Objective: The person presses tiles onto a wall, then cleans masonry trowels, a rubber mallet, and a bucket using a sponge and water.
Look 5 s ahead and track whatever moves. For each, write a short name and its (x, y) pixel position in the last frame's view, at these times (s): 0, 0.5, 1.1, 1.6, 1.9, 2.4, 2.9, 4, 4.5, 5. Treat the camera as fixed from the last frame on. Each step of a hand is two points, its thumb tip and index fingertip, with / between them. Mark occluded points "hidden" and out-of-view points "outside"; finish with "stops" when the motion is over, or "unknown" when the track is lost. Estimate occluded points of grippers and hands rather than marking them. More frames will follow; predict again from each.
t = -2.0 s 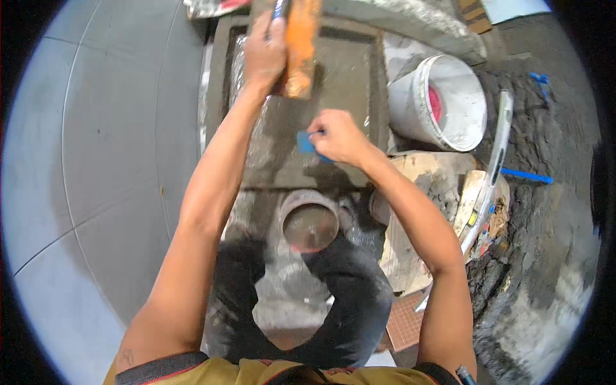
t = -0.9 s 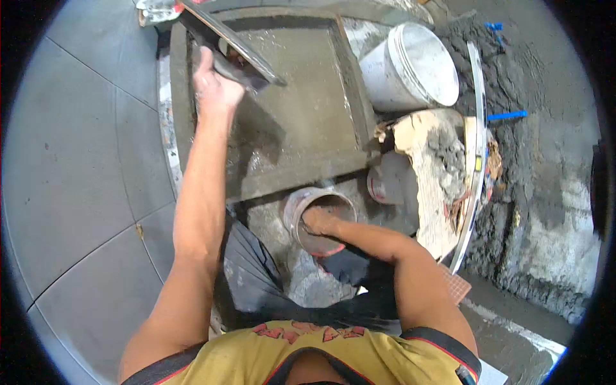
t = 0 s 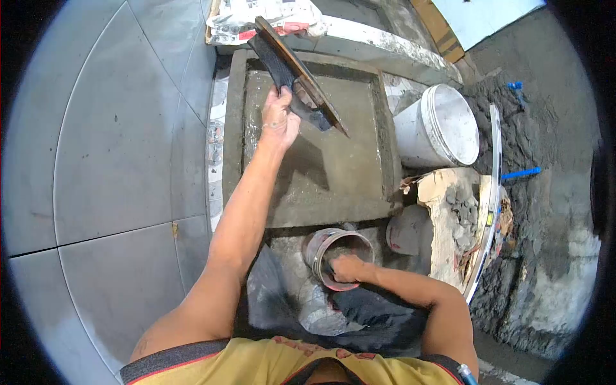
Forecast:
orange rectangular trowel with blue-grey handle: (298, 75) (333, 82) (324, 102) (334, 113) (330, 123) (316, 100) (285, 89) (313, 91) (264, 80) (269, 89)
blue sponge: (351, 219) (404, 63) (407, 62) (405, 60) (383, 75) (415, 39) (294, 125) (374, 18) (325, 134) (341, 121)
left hand: (291, 87)/(288, 78) (312, 94)/(308, 80) (305, 106)/(307, 83) (319, 117)/(323, 96) (321, 122)/(329, 101) (308, 88)/(322, 91) (271, 81)/(291, 84) (303, 95)/(313, 84) (258, 75)/(278, 68) (265, 81)/(284, 74)
right hand: (339, 276)/(339, 268) (401, 57)/(397, 45) (402, 65)/(395, 50) (401, 59)/(402, 48) (390, 76)/(389, 66) (420, 25)/(416, 20) (304, 125)/(297, 115) (378, 1)/(371, 8) (322, 120)/(326, 120) (352, 121)/(354, 103)

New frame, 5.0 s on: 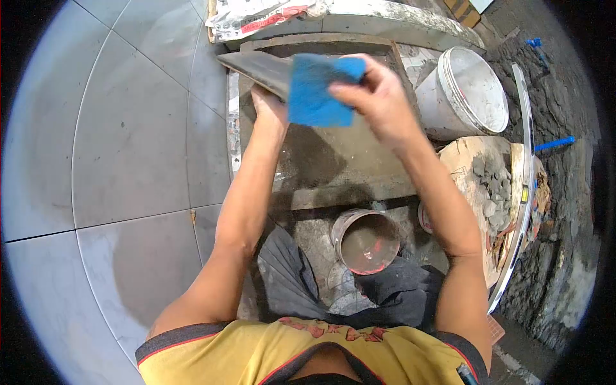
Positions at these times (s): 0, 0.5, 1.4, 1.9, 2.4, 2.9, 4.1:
orange rectangular trowel with blue-grey handle: (265, 73) (273, 80) (279, 83) (275, 80) (276, 79) (275, 72) (272, 74)
blue sponge: (322, 90) (377, 102) (364, 209) (356, 249) (356, 214) (348, 114) (312, 113)
left hand: (259, 67)/(277, 56) (246, 70)/(262, 58) (250, 69)/(268, 58) (248, 71)/(268, 61) (251, 69)/(272, 62) stops
right hand: (333, 86)/(335, 69) (377, 96)/(384, 90) (349, 251)/(352, 248) (345, 243)/(346, 244) (357, 250)/(357, 245) (338, 128)/(330, 101) (327, 117)/(322, 108)

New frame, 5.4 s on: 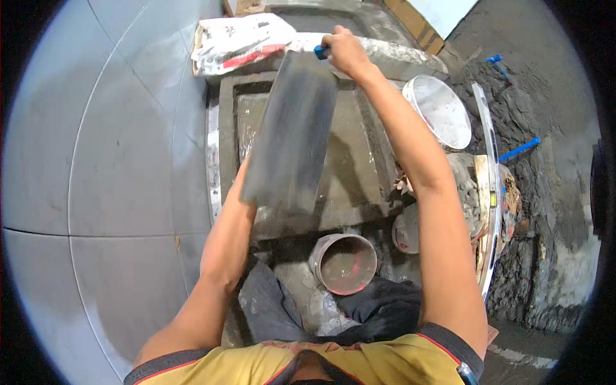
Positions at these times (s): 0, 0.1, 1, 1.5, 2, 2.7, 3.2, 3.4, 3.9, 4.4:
orange rectangular trowel with blue-grey handle: (294, 133) (300, 128) (266, 101) (272, 86) (305, 111) (301, 129) (307, 150) (304, 148) (307, 130) (309, 135)
blue sponge: (322, 52) (333, 38) (377, 57) (365, 133) (411, 93) (296, 174) (350, 83) (334, 101) (359, 51) (374, 96)
left hand: (281, 117)/(297, 114) (285, 115)/(301, 120) (247, 102)/(256, 101) (270, 94)/(266, 93) (277, 115)/(290, 102) (283, 99)/(280, 83) (301, 117)/(304, 105) (304, 120)/(306, 105) (310, 138)/(313, 112) (312, 131)/(311, 111)
right hand: (316, 49)/(316, 40) (328, 33)/(332, 26) (389, 41)/(374, 41) (363, 131)/(367, 121) (422, 79)/(418, 70) (313, 180)/(300, 164) (356, 93)/(350, 84) (344, 109)/(339, 100) (363, 66)/(358, 55) (353, 73)/(343, 67)

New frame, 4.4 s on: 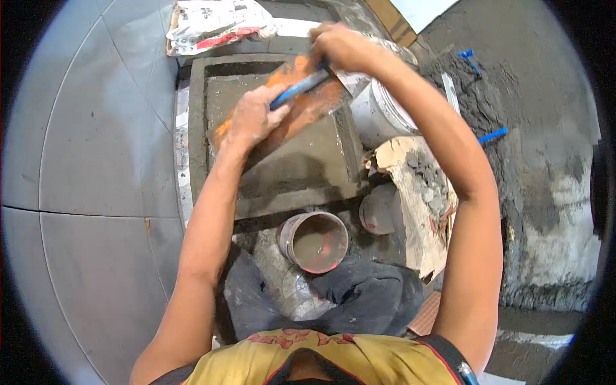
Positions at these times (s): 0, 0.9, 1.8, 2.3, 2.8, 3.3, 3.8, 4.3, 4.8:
orange rectangular trowel with blue-grey handle: (283, 111) (311, 121) (149, 373) (169, 326) (169, 337) stops
blue sponge: (352, 72) (373, 171) (360, 78) (329, 237) (316, 240) (305, 243) (307, 255) (310, 266) (334, 224)
small stained paint bucket: (314, 242) (314, 242) (314, 242) (314, 242) (314, 242) (314, 242) (314, 242) (314, 245) (321, 227)
left hand: (288, 105)/(288, 86) (318, 89)/(303, 80) (150, 383)/(146, 370) (170, 338)/(170, 331) (214, 346)/(199, 330) (373, 145)/(372, 133) (342, 163)/(343, 153) (321, 140)/(321, 131) (371, 326)/(371, 321)
right hand: (330, 53)/(321, 47) (378, 172)/(377, 155) (362, 76)/(364, 56) (336, 228)/(332, 218) (300, 255)/(298, 247) (309, 249)/(311, 237) (310, 237)/(309, 231) (320, 282)/(311, 264) (341, 231)/(341, 221)

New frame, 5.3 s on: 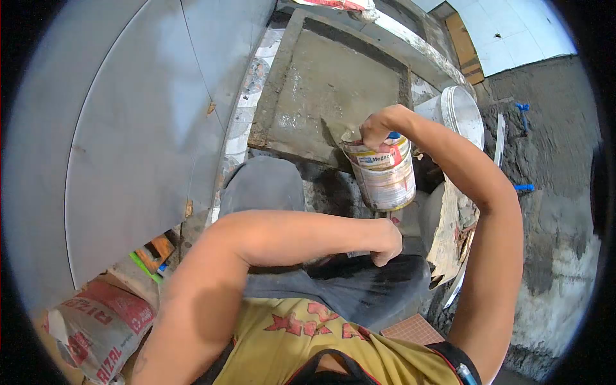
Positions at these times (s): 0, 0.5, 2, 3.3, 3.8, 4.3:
blue sponge: hidden hidden hidden (374, 177) (353, 206) (333, 233)
small stained paint bucket: (381, 170) (381, 163) (399, 84) (383, 160) (389, 211) (351, 228)
left hand: (373, 258)/(375, 254) (378, 247)/(381, 244) (384, 228)/(386, 222) (346, 323)/(343, 318) (348, 374)/(326, 331) outside/(273, 361)
right hand: (387, 148)/(384, 148) (376, 137)/(375, 138) (393, 114)/(394, 111) (379, 195)/(373, 180) (385, 251)/(382, 231) (335, 245)/(335, 234)

